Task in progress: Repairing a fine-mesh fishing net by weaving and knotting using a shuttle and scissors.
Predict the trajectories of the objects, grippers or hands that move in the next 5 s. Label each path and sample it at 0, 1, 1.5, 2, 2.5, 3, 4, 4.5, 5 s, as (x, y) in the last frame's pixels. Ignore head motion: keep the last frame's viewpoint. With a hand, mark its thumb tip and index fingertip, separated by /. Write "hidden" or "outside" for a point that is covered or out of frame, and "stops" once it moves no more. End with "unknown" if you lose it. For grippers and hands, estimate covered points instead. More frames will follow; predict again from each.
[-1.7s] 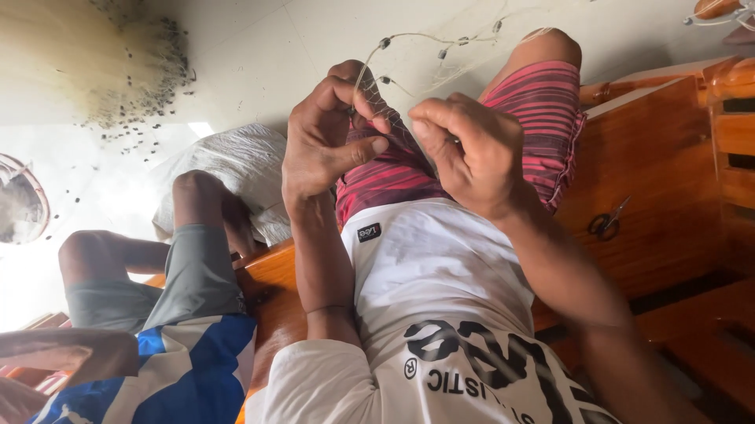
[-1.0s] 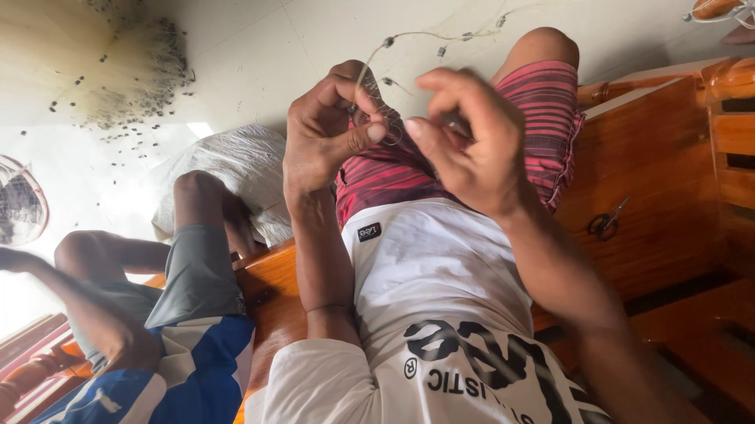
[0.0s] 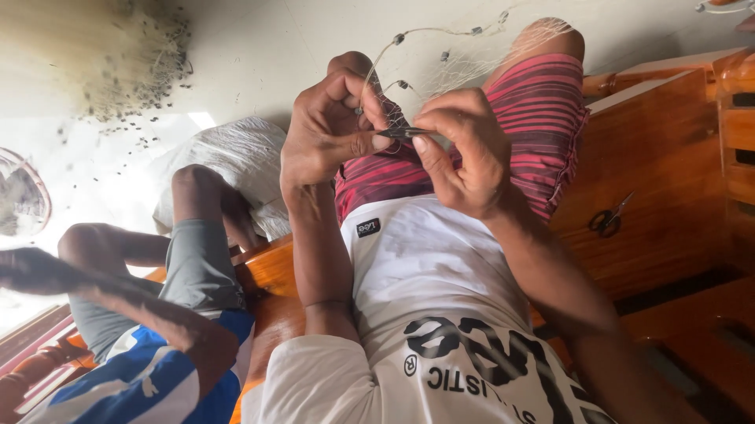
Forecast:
dark netting shuttle: (410, 132) (456, 155) (480, 167) (429, 154) (411, 136) (417, 161) (431, 127) (485, 161) (486, 223)
fine-mesh fishing net with sinkers: (422, 92) (423, 93) (430, 90) (434, 93) (447, 96) (455, 99) (448, 94) (400, 68) (368, 59)
left hand: (391, 142)/(375, 109) (387, 144)/(375, 111) (393, 142)/(376, 116) (401, 133)/(383, 121) (407, 145)/(394, 125) (411, 145)/(400, 135) (395, 157)/(382, 136) (378, 119)/(358, 115) (352, 88)/(325, 91)
right hand: (422, 138)/(420, 119) (455, 151)/(439, 139) (487, 171)/(468, 162) (437, 161)/(446, 162) (421, 148)/(424, 114) (416, 130)/(405, 135) (454, 105)/(450, 108) (475, 167)/(474, 162) (484, 234)/(470, 220)

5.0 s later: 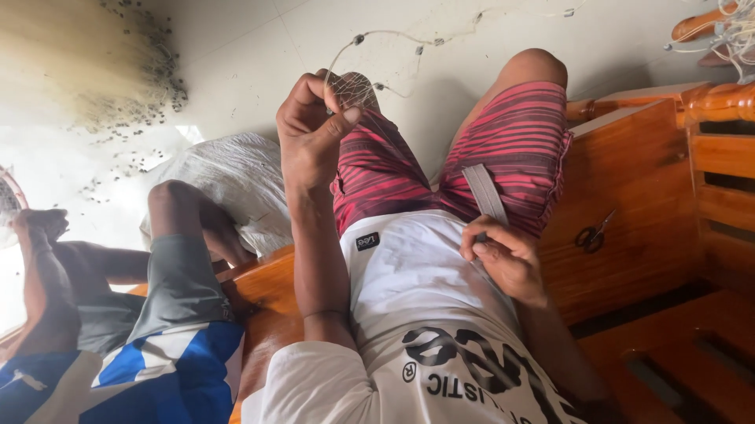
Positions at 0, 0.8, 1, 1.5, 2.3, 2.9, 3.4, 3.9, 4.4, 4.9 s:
dark netting shuttle: (481, 239) (486, 210) (489, 198) (463, 141) hidden hidden hidden (401, 137) (419, 188) (444, 173)
fine-mesh fishing net with sinkers: (375, 85) (366, 57) (363, 52) (380, 62) (395, 75) (400, 58) (401, 70) (406, 79) stops
left hand: (360, 111)/(334, 113) (350, 85)/(327, 77) (340, 73)/(318, 64) (359, 89)/(336, 86) (381, 114)/(359, 110) (369, 90)/(341, 84) (390, 122)/(345, 104) (397, 134)/(346, 118) (381, 95)/(355, 108) (391, 119)/(360, 120)
right hand: (479, 250)/(466, 235) (495, 212)/(481, 191) (496, 202)/(482, 179) (451, 149)/(438, 135) (399, 128)/(385, 145) (339, 228)/(324, 227) (332, 241)/(313, 245) (415, 138)/(403, 122) (383, 204)/(371, 200) (426, 168)/(424, 154)

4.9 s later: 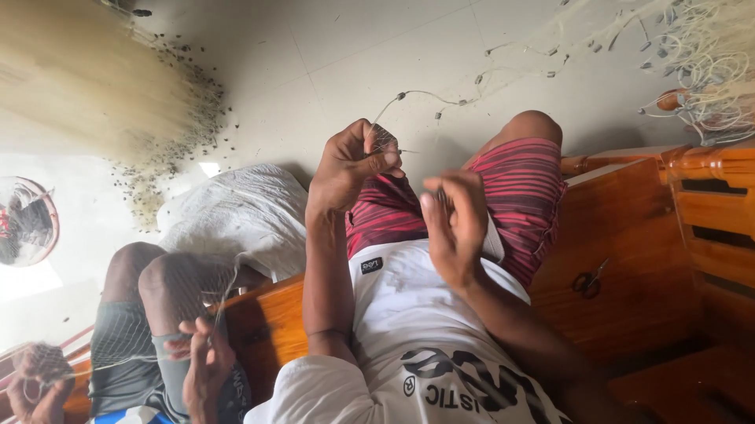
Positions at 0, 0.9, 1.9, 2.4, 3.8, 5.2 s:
dark netting shuttle: (442, 200) (389, 215) hidden hidden (489, 165) (384, 184)
fine-mesh fishing net with sinkers: (413, 127) (408, 137) (412, 154) (414, 157) (405, 160) (408, 155)
left hand: (399, 156)/(373, 155) (381, 166)/(352, 166) (385, 192)/(358, 187) (377, 191)/(356, 186) (367, 201)/(357, 195) (378, 190)/(346, 188)
right hand: (427, 195)/(426, 184) (383, 210)/(379, 205) (375, 216)/(367, 218) (371, 218)/(362, 219) (470, 175)/(463, 176) (393, 184)/(393, 184)

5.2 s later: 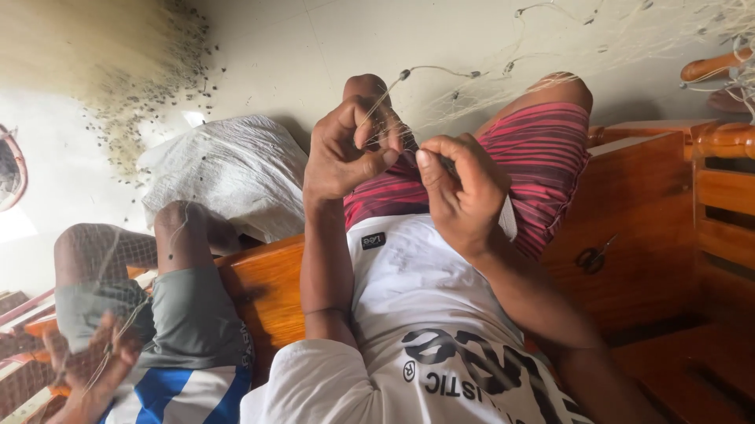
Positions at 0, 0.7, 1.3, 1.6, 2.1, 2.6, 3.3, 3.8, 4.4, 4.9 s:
dark netting shuttle: (414, 147) (414, 151) (456, 167) (433, 159) (430, 162) (439, 172) (504, 190) hidden hidden hidden
fine-mesh fishing net with sinkers: (442, 113) (447, 118) (448, 119) (455, 120) (462, 120) (466, 127) (473, 130) (478, 138) (480, 134) (485, 136)
left hand: (403, 154)/(366, 149) (402, 153)/(363, 156) (401, 156)/(365, 152) (406, 160)/(369, 153) (419, 163)/(386, 155) (427, 163)/(403, 151) (424, 178)/(396, 163) (417, 186)/(394, 169) (418, 178)/(401, 165) (420, 177)/(395, 165)
right hand: (425, 148)/(424, 148) (411, 152)/(415, 151) (456, 170)/(438, 154) (439, 154)/(434, 150) (447, 159)/(443, 157) (425, 194)/(430, 187) (506, 195)/(499, 180) (477, 195)/(461, 188) (450, 243)/(446, 254) (477, 177)/(465, 187)

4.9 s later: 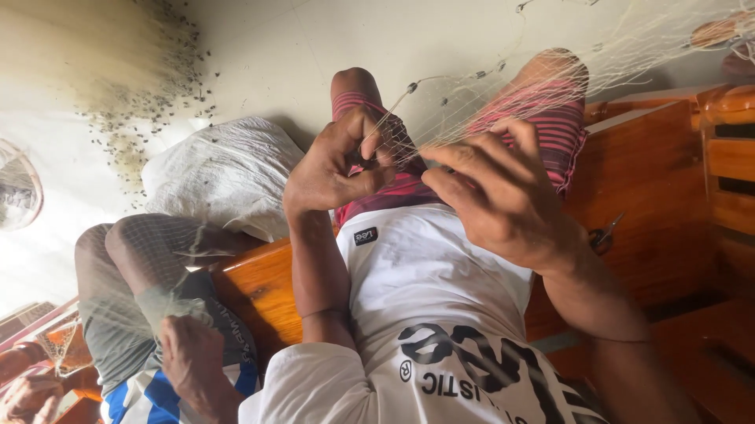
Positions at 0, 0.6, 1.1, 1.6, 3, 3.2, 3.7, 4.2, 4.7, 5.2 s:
dark netting shuttle: hidden (424, 177) (419, 178) (425, 182) hidden hidden hidden (564, 222) (445, 177) (430, 176)
fine-mesh fishing net with sinkers: (453, 120) (456, 128) (458, 130) (455, 131) (503, 85) (506, 87) (446, 73) (461, 121) stops
left hand: (393, 168)/(363, 157) (399, 186)/(366, 168) (403, 190)/(372, 168) (403, 189)/(372, 171) (405, 189)/(407, 164) (411, 185)/(404, 166) (386, 147)/(344, 134) (398, 172)/(374, 141) (417, 173)/(390, 152) (415, 161)/(392, 145)
right hand: (445, 163)/(432, 174) (451, 172)/(434, 174) (450, 181)/(424, 174) (455, 174)/(444, 190) (381, 55)/(326, 26) (377, 23)/outside (396, 182)/(369, 157) (554, 224)/(569, 206) (455, 177)/(434, 173) (452, 173)/(438, 168)

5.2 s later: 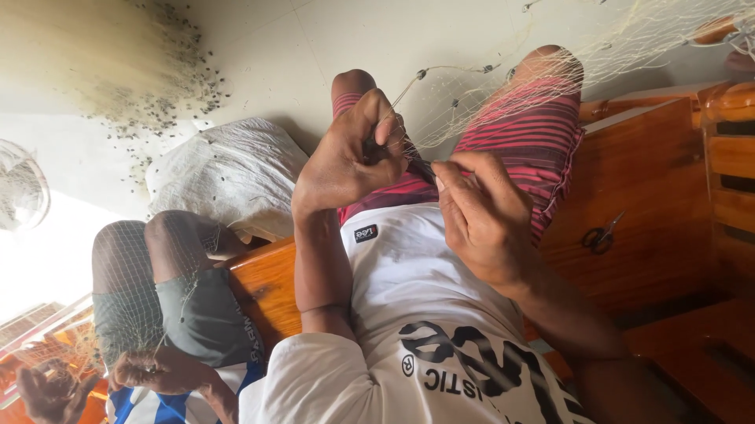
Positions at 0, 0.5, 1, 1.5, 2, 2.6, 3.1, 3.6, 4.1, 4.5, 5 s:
dark netting shuttle: (426, 172) (427, 166) (437, 169) (432, 167) (435, 168) (433, 167) (433, 170) (435, 167) (439, 168) (424, 170) (508, 181)
fine-mesh fishing net with sinkers: (455, 118) (458, 114) (461, 117) (461, 113) (462, 114) (463, 113) (460, 115) (460, 114) (461, 118) (473, 118) (461, 110)
left hand: (412, 158)/(389, 142) (411, 158)/(390, 145) (413, 159)/(394, 144) (411, 159)/(392, 144) (410, 157)/(392, 142) (408, 159)/(389, 144) (408, 159)/(389, 144) (409, 158)/(388, 141) (415, 166)/(395, 147) (427, 178)/(410, 152) (423, 167)/(384, 137)
right hand: (448, 169)/(433, 165) (451, 171)/(434, 169) (457, 173)/(442, 168) (452, 174)/(438, 169) (458, 175)/(442, 170) (454, 173)/(442, 169) (453, 176)/(440, 172) (454, 173)/(442, 163) (444, 164)/(440, 155) (414, 179)/(428, 145) (516, 198)/(521, 178)

